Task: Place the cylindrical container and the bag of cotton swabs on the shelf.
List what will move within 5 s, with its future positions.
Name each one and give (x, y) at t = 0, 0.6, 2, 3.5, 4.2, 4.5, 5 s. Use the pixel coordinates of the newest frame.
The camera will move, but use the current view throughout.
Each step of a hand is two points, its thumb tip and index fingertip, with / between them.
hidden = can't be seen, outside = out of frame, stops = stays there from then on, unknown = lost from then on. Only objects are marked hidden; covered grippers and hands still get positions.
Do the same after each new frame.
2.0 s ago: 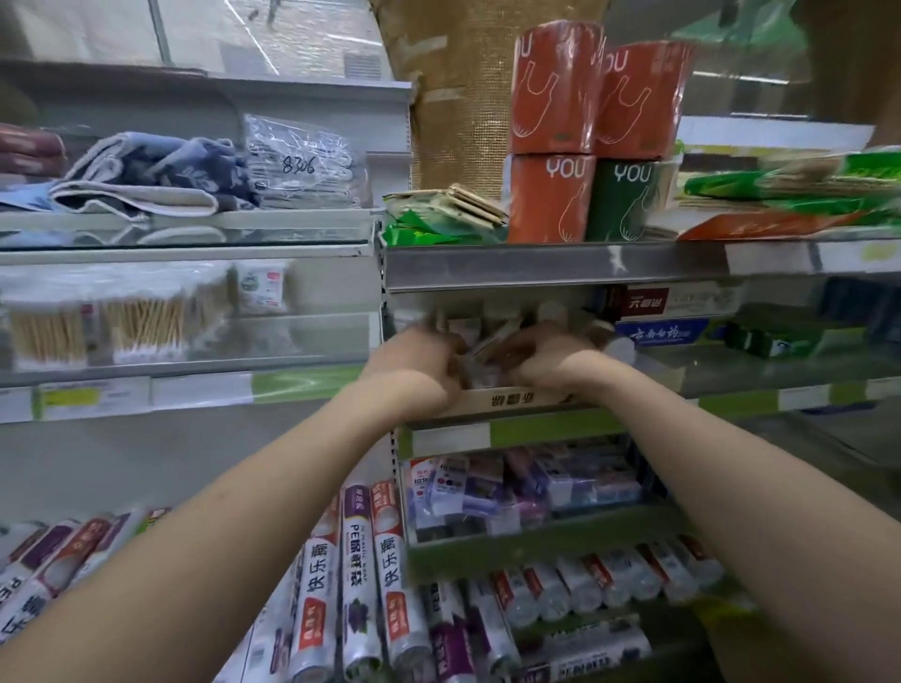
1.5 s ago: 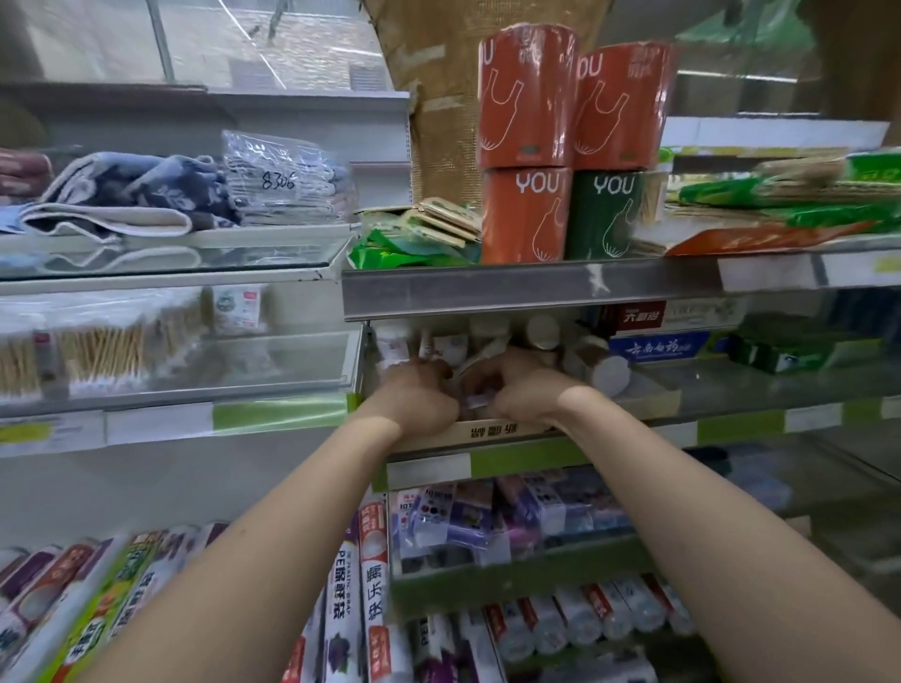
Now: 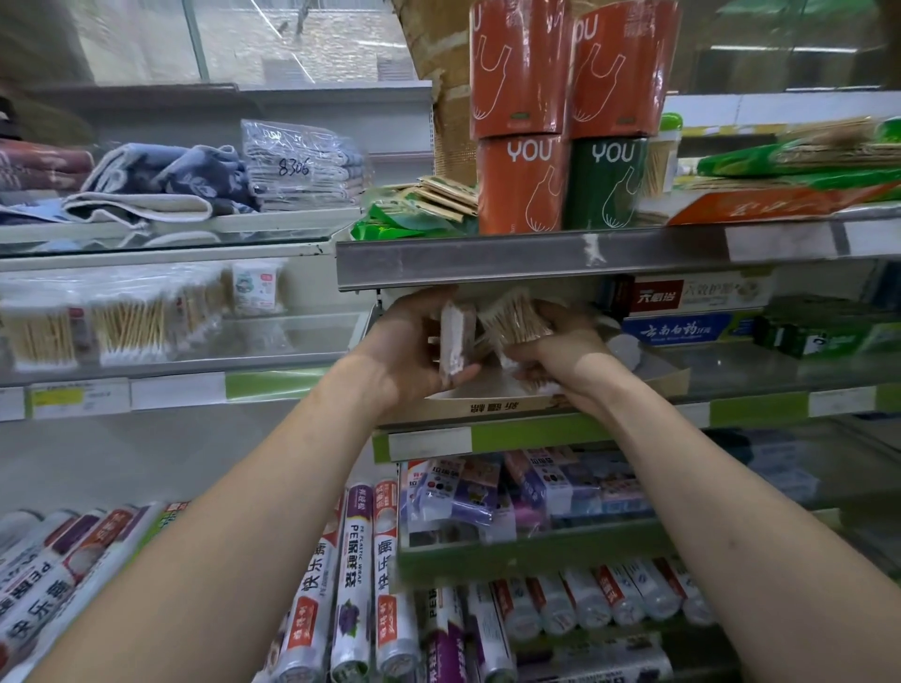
small bag of cotton swabs: (514, 328) (468, 325) (192, 350) (240, 291) hidden hidden hidden
small bag of cotton swabs: (455, 341) (410, 341) (161, 344) (149, 346) (182, 323) (232, 313) (265, 298)
left hand: (457, 294)/(467, 321) (421, 373)/(434, 344) (144, 349)/(155, 332) (124, 335)/(134, 341) (158, 309)/(166, 312) (200, 310)/(180, 306) (166, 309)/(158, 307)
right hand: (501, 354)/(509, 308) (453, 319)/(464, 310) (175, 366)/(191, 337) (237, 296)/(245, 296) (237, 281)/(266, 287) (260, 265)/(240, 295) (264, 310)/(275, 296)

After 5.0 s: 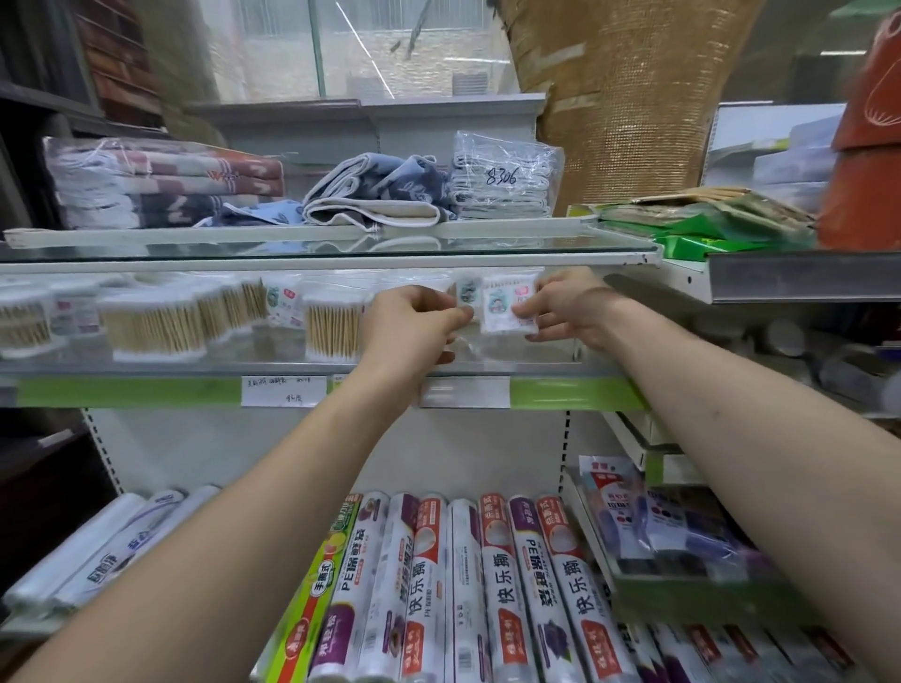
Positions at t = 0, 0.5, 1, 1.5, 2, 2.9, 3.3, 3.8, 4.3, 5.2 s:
small bag of cotton swabs: (508, 304) (475, 299) (473, 299) (473, 299) (473, 299) (473, 299) (473, 299) (473, 299) (473, 299) hidden
small bag of cotton swabs: hidden hidden hidden hidden (807, 373) (800, 381) (796, 359) (693, 375) (562, 387) (485, 304)
small bag of cotton swabs: hidden hidden hidden hidden hidden (667, 345) (754, 364) (625, 381) (468, 400) (438, 337)
left hand: (467, 311)/(456, 309) (418, 312)/(417, 307) (519, 334)/(511, 323) (700, 389)/(676, 379) (765, 384)/(747, 398) (724, 390)/(686, 372) (782, 398)/(739, 328) (657, 443)/(614, 341) (478, 405)/(458, 349) (448, 332)/(430, 317)
right hand: (516, 316)/(516, 303) (471, 313)/(488, 303) (542, 291)/(570, 284) (807, 380)/(827, 387) (802, 418)/(826, 407) (787, 375)/(785, 351) (791, 377)/(799, 338) (697, 404)/(696, 353) (558, 418)/(569, 373) (477, 316)/(487, 288)

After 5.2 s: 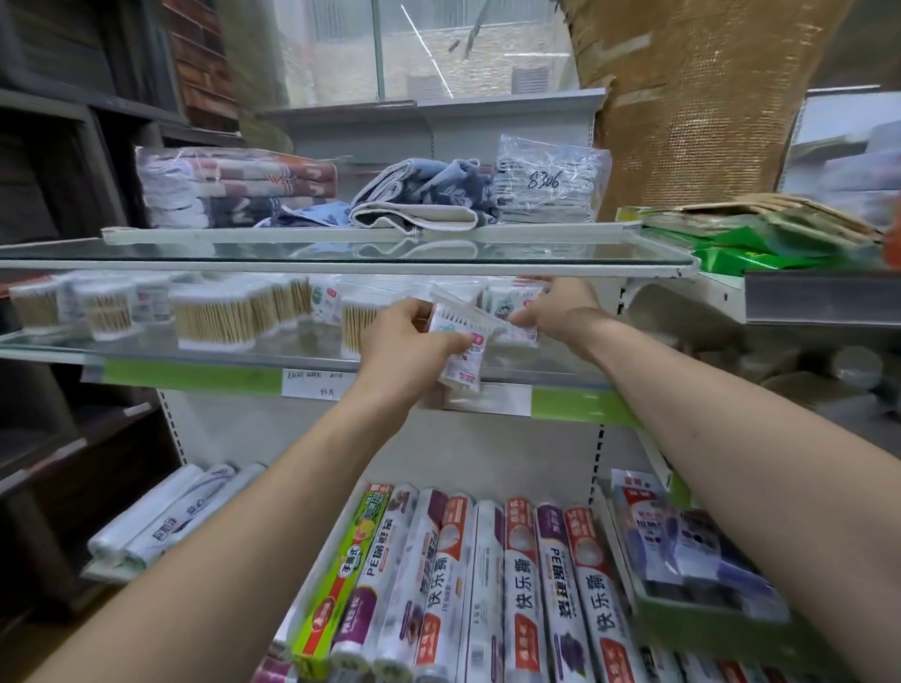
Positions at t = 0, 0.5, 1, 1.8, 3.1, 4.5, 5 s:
small bag of cotton swabs: (462, 342) (459, 338) (534, 332) (541, 317) (535, 302) (507, 317) (507, 317)
left hand: (472, 338)/(455, 323) (470, 335)/(448, 319) (550, 329)/(525, 314) (534, 317)/(530, 295) (523, 327)/(531, 314) (727, 383)/(716, 361) (761, 412)/(726, 383)
right hand: (506, 322)/(519, 294) (506, 311)/(541, 317) (579, 302)/(608, 295) (644, 291)/(630, 317) (642, 289)/(631, 309) (882, 411)/(866, 383) (813, 435)/(797, 394)

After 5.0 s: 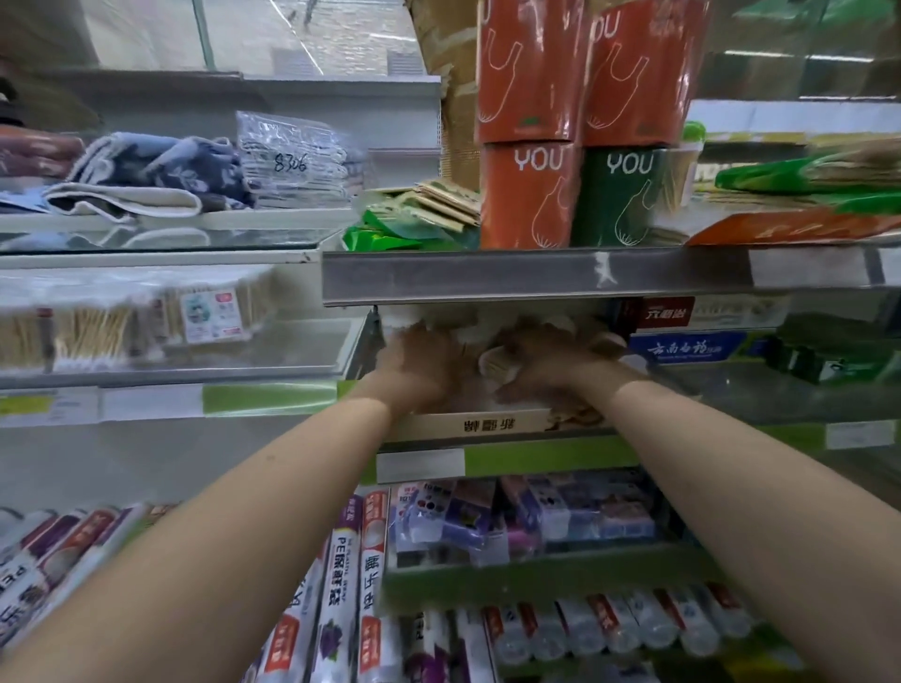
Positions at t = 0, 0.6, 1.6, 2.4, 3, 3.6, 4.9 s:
wide pack of cotton swabs: (501, 363) (505, 363) (410, 361) outside outside outside outside
small bag of cotton swabs: hidden (469, 340) (317, 363) outside outside outside outside
left hand: (459, 382)/(446, 358) (476, 361)/(453, 367) (301, 392)/(333, 331) outside outside outside outside
right hand: (493, 398)/(495, 362) (499, 374)/(501, 348) (402, 386)/(434, 339) outside outside outside outside

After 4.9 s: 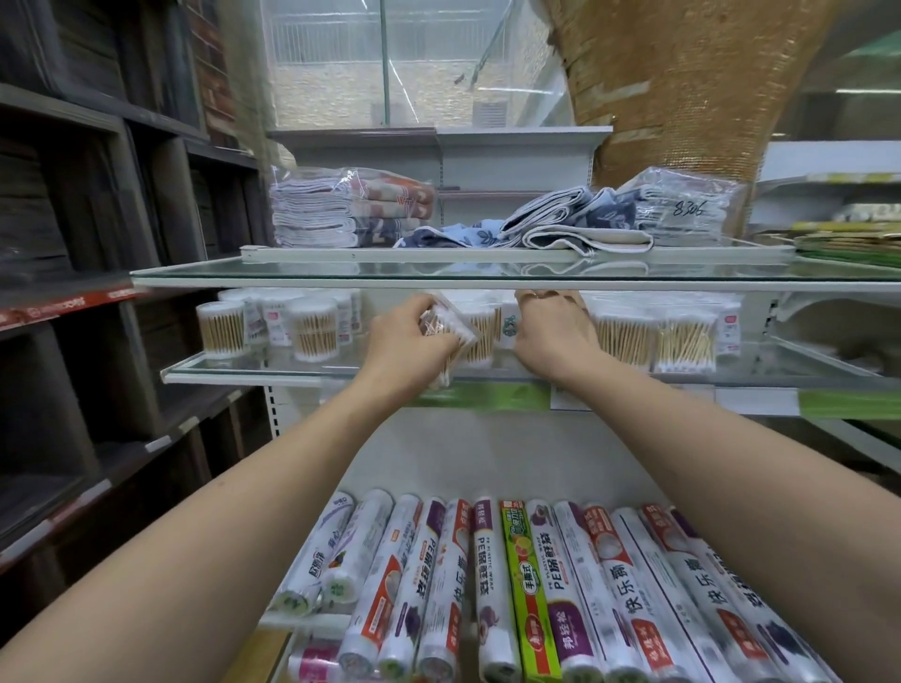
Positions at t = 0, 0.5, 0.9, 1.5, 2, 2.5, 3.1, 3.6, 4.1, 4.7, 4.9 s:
small bag of cotton swabs: (446, 328) (536, 381) (697, 405) outside outside outside (833, 321) (765, 325) (747, 328) stops
left hand: (449, 341)/(455, 320) (542, 394)/(551, 368) (704, 425)/(707, 399) outside outside outside (879, 328)/(815, 312) (782, 327)/(736, 311) (740, 344)/(710, 286) (746, 328)/(724, 315) (752, 328)/(719, 324)
right hand: (524, 331)/(526, 319) (611, 379)/(612, 358) (761, 409)/(757, 382) outside outside outside outside outside outside/(900, 387) outside outside

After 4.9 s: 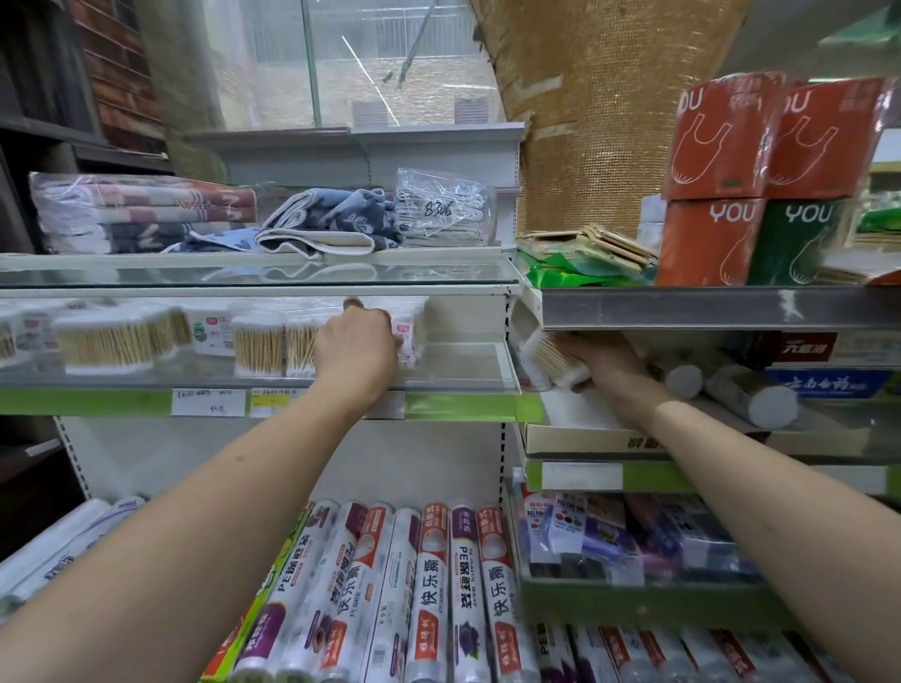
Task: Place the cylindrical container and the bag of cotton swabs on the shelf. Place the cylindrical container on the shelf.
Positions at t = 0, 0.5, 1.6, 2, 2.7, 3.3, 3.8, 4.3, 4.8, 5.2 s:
small bag of cotton swabs: (553, 359) (533, 353) (388, 337) (391, 337) (381, 338) (383, 338) (383, 338) (383, 338) (383, 338) hidden
long cylindrical container with white lid: (753, 396) (753, 396) (753, 396) (753, 396) (753, 396) (753, 396) (753, 396) (739, 386) (726, 378) (722, 376)
left hand: (396, 331)/(376, 327) (418, 348)/(404, 362) (308, 360)/(297, 330) (326, 351)/(304, 332) (272, 352)/(290, 348) (338, 378)/(355, 367) (489, 391)/(499, 378) (647, 374)/(646, 354) (708, 385)/(709, 380) (679, 383)/(672, 370)
right hand: (547, 333)/(551, 345) (514, 367)/(527, 343) (363, 348)/(413, 312) (359, 341)/(411, 301) (352, 343)/(413, 298) (414, 366)/(454, 326) (552, 390)/(594, 385) (708, 378)/(706, 383) (710, 404)/(732, 373) (729, 393)/(736, 377)

